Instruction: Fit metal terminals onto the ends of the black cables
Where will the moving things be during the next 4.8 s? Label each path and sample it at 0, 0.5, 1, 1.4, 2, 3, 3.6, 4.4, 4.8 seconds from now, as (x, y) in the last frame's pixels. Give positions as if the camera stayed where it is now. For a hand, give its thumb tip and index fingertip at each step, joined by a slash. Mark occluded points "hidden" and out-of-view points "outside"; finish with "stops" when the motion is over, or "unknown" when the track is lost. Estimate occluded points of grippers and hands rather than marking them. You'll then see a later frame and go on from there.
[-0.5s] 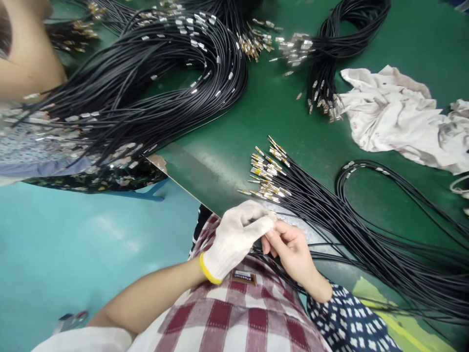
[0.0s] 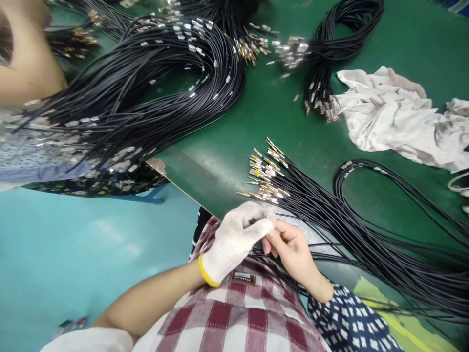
black cable with metal terminal: (273, 223) (249, 234) (252, 275) (258, 277) (266, 270) (267, 267) (273, 261) (272, 262) (269, 258)
left hand: (266, 221)/(270, 222) (243, 228)/(248, 233) (246, 271)/(245, 284) (258, 270)/(252, 284) (270, 261)/(259, 277) (267, 260)/(257, 272) (268, 260)/(272, 257) (268, 266)/(268, 268) (269, 255)/(264, 259)
right hand: (264, 227)/(268, 251) (252, 235)/(250, 246) (255, 275)/(254, 297) (258, 279)/(259, 300) (266, 274)/(270, 295) (267, 270)/(266, 286) (268, 264)/(271, 288) (266, 268)/(270, 297) (267, 263)/(263, 282)

